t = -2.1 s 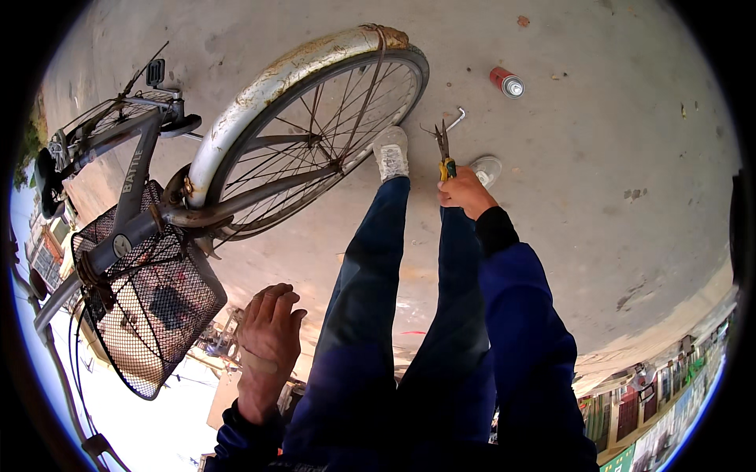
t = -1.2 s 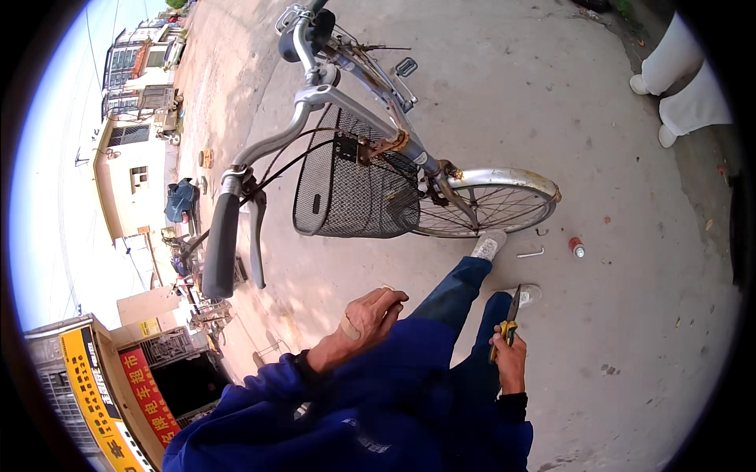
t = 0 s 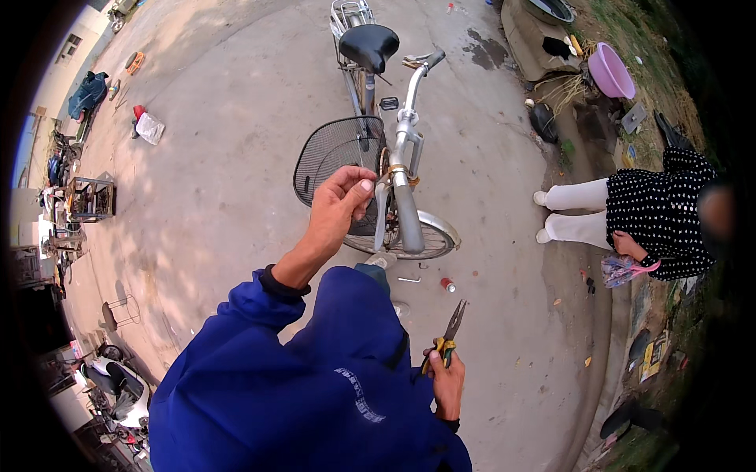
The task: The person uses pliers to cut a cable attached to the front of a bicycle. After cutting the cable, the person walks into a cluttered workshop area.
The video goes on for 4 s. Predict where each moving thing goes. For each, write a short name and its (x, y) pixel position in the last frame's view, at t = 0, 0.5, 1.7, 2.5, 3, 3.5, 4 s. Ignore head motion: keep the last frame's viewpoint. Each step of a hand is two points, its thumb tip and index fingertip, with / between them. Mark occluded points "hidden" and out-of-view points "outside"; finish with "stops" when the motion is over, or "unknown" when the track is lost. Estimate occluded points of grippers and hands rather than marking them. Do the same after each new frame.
needle-nose pliers with yellow and green handles: (445, 341) (411, 320) (409, 320) (402, 333) (403, 334) (430, 341) (448, 331)
black brake cable: (380, 183) (386, 229) (400, 263) (402, 275) (400, 259) (427, 252) (418, 239)
left hand: (372, 188)/(376, 183) (395, 251)/(397, 237) (403, 272)/(402, 264) (374, 293)/(374, 278) (395, 235)/(403, 239) (412, 222)/(422, 223) (426, 243)/(435, 244)
right hand: (434, 352)/(433, 344) (402, 338)/(391, 316) (406, 340)/(376, 324) (394, 342)/(398, 343) (396, 348)/(398, 356) (422, 345)/(414, 353) (439, 341)/(430, 345)

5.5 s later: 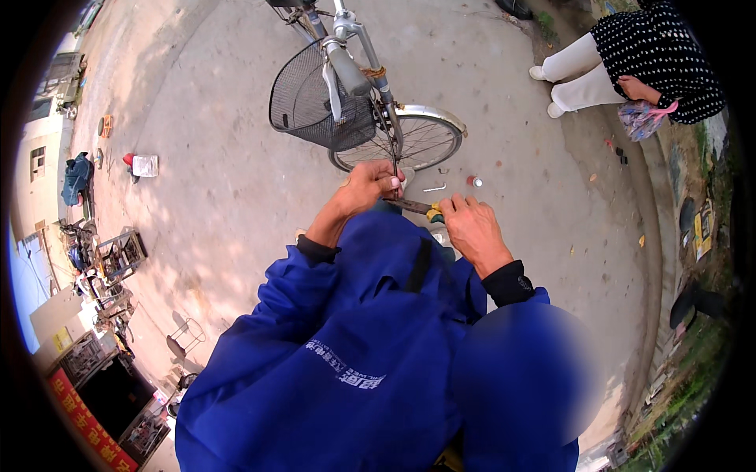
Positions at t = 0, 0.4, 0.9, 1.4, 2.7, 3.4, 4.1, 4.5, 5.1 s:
needle-nose pliers with yellow and green handles: (428, 210) (422, 215) (413, 200) (411, 198) (468, 195) (426, 199) (411, 173) (409, 186) (444, 200)
black brake cable: (393, 153) (388, 144) (393, 133) (392, 128) (397, 123) (395, 118) (390, 116) (389, 116) (403, 126)
left hand: (397, 179)/(400, 179) (395, 163)/(400, 166) (399, 147)/(405, 152) (397, 142)/(404, 145) (409, 135)/(413, 135) (403, 123)/(408, 132) (394, 125)/(404, 137) (393, 120)/(402, 127) (410, 123)/(417, 120)
right hand: (452, 217)/(451, 212) (419, 226)/(415, 231) (406, 217)/(389, 214) (402, 215)/(388, 212) (453, 205)/(458, 193) (421, 213)/(407, 197) (403, 185)/(391, 173) (400, 199)/(391, 210) (441, 198)/(434, 210)

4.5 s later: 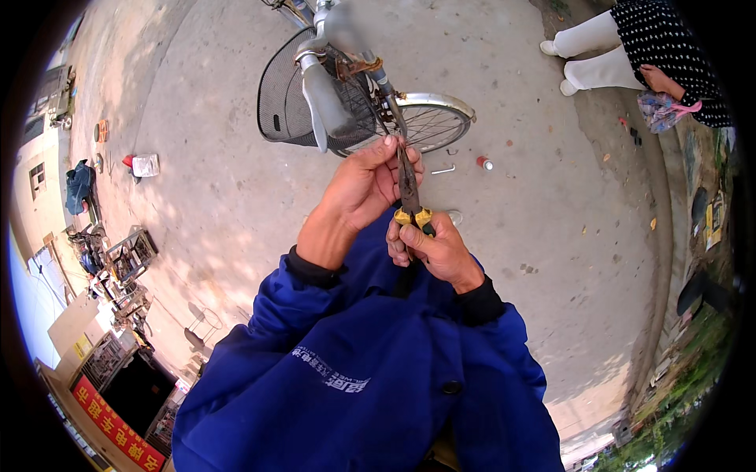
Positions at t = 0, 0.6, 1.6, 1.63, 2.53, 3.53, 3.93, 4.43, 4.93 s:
needle-nose pliers with yellow and green handles: (412, 211) (451, 222) (462, 216) (461, 213) (403, 218) (318, 187) (398, 224) (484, 269) (523, 305)
black brake cable: (386, 130) (404, 133) (405, 132) (407, 121) (351, 136) (212, 76) (241, 145) (369, 191) (485, 230)
left hand: (392, 132)/(403, 141) (413, 123)/(421, 119) (412, 115)/(419, 115) (409, 117)/(416, 117) (347, 122)/(357, 121) (201, 66)/(212, 61) (205, 119)/(216, 112) (240, 178)/(256, 163) (392, 222)/(407, 213)
right hand: (402, 229)/(394, 237) (448, 219)/(440, 233) (468, 220)/(456, 232) (469, 218)/(456, 231) (403, 226)/(394, 242) (324, 206)/(337, 209) (401, 238)/(409, 238) (479, 280)/(476, 283) (516, 308)/(509, 309)

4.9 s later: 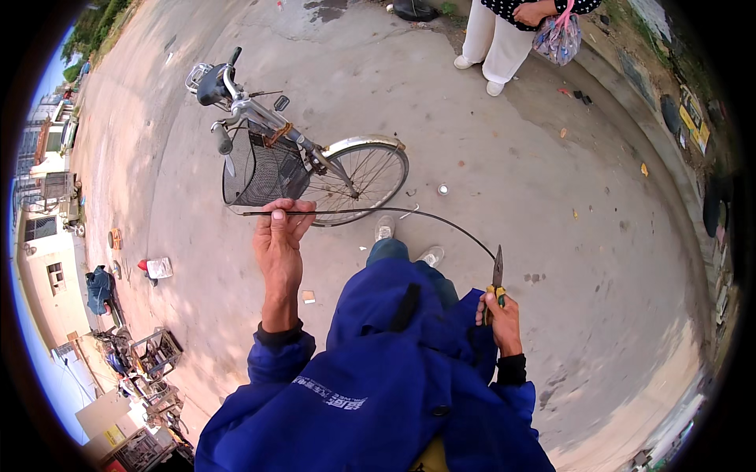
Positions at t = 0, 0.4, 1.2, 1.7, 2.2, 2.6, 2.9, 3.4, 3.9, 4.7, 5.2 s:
needle-nose pliers with yellow and green handles: (496, 287) (496, 297) (525, 310) (566, 288) (586, 320) (588, 350) (564, 359) (538, 359) (561, 383) (586, 344) (595, 346)
black brake cable: (384, 209) (405, 199) (413, 258) (479, 260) (534, 293) (538, 261) (513, 255) (558, 341) (543, 366) (555, 325) (524, 350)
left hand: (274, 208)/(288, 203) (289, 189)/(308, 186) (379, 191)/(389, 202) (426, 261)/(430, 257) (500, 311)/(508, 296) (360, 256)/(380, 230) (333, 233)/(345, 211) (538, 354)/(549, 338) (559, 347)/(564, 342) (575, 327)/(578, 314) (588, 335)/(594, 335)
right hand: (488, 293)/(483, 298) (488, 301)/(482, 305) (524, 310)/(510, 310) (565, 288)/(550, 289) (586, 321)/(573, 321) (575, 356)/(569, 351) (550, 363)/(556, 358) (524, 373)/(529, 362) (554, 405)/(530, 385) (578, 352)/(593, 331) (585, 353)/(602, 337)

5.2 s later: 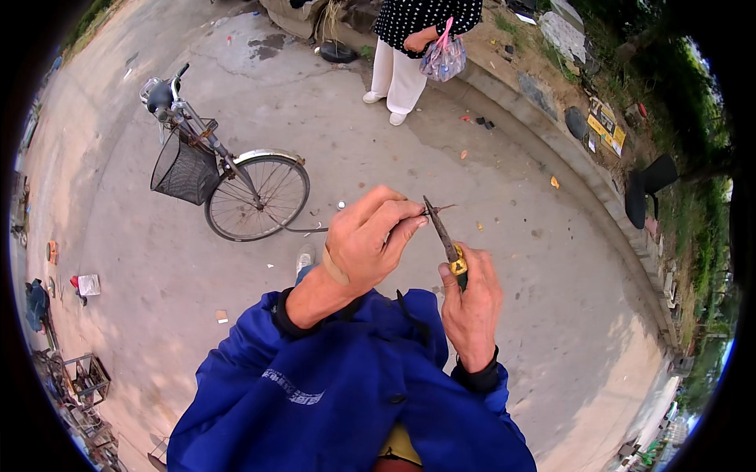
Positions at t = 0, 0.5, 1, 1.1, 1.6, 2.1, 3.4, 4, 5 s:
needle-nose pliers with yellow and green handles: (455, 258) (448, 262) (450, 260) (455, 252) (435, 253) (436, 260) (437, 261) (427, 261) (409, 236)
black brake cable: (343, 227) (331, 245) (363, 242) (365, 244) (389, 233) (394, 227) (403, 215) (381, 187) (356, 182)
left hand: (417, 217)/(416, 207) (409, 226)/(411, 216) (418, 242)/(416, 230) (423, 250)/(420, 242) (419, 233)/(419, 235) (421, 230)/(413, 233) (404, 215)/(405, 220) (378, 182)/(388, 197) (372, 177)/(379, 182)
right hand: (446, 269)/(458, 246) (435, 271)/(449, 252) (438, 261)/(450, 241) (448, 251)/(457, 232) (415, 253)/(420, 240) (420, 276)/(415, 273) (429, 269)/(430, 254) (412, 271)/(406, 265) (388, 248)/(389, 246)

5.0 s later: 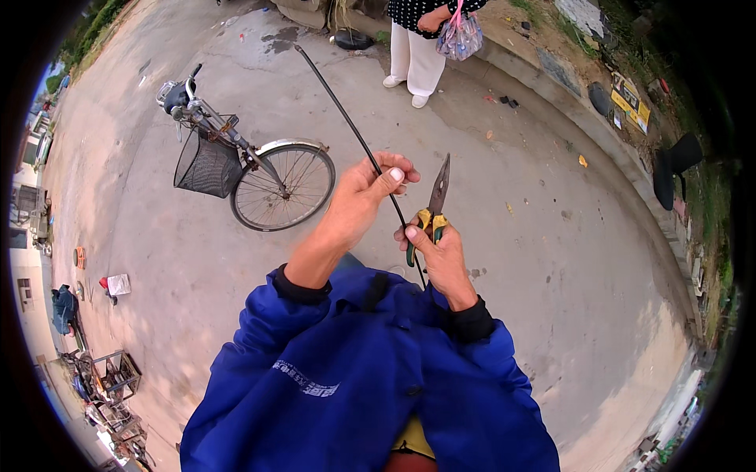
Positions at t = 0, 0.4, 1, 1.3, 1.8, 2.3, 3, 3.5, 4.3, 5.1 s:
needle-nose pliers with yellow and green handles: (432, 215) (445, 223) (472, 249) (418, 261) (408, 257) (402, 259) (388, 266) (364, 273) (387, 266) (392, 226)
black brake cable: (373, 162) (355, 178) (357, 180) (364, 183) (357, 192) (368, 193) (366, 191) (334, 232) (354, 216) (349, 180)
left hand: (387, 154)/(396, 159) (322, 136)/(336, 143) (337, 164)/(345, 164) (349, 166)/(358, 167) (357, 184)/(370, 182) (368, 187)/(383, 187) (367, 194)/(382, 190) (334, 228)/(338, 223) (354, 210)/(354, 205) (321, 165)/(327, 161)
right hand: (411, 228)/(412, 227) (430, 234)/(430, 234) (464, 257)/(447, 257) (415, 277)/(390, 275) (404, 273)/(379, 277) (393, 277)/(379, 277) (379, 282)/(372, 288) (355, 272)/(359, 283) (378, 262)/(382, 274) (411, 229)/(376, 248)

